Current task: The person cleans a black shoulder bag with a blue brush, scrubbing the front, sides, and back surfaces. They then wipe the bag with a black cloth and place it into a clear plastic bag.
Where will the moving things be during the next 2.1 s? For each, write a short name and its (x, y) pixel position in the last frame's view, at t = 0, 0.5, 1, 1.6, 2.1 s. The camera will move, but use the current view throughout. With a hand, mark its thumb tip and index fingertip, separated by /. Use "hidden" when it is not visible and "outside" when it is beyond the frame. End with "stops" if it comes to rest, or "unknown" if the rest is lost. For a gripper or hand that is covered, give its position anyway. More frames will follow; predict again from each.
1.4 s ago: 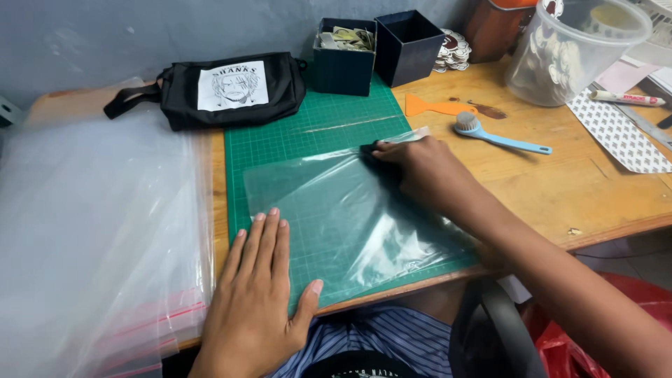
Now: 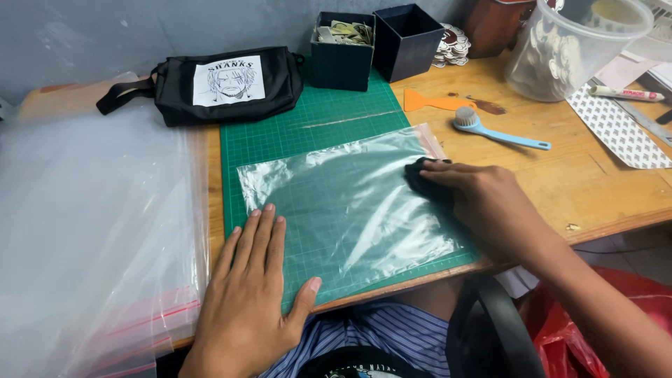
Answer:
black cloth: (426, 181) (414, 194) (485, 162) (515, 160) (515, 160)
clear plastic bag: (346, 213) (346, 213) (346, 213) (341, 207) (323, 176)
left hand: (318, 280)/(281, 219) (319, 283)/(282, 219) (316, 283)/(283, 215) (293, 299)/(270, 234) (280, 250)/(274, 195)
right hand: (459, 200)/(420, 173) (451, 204)/(413, 182) (505, 162)/(486, 151) (405, 210)/(396, 187) (380, 168)/(363, 146)

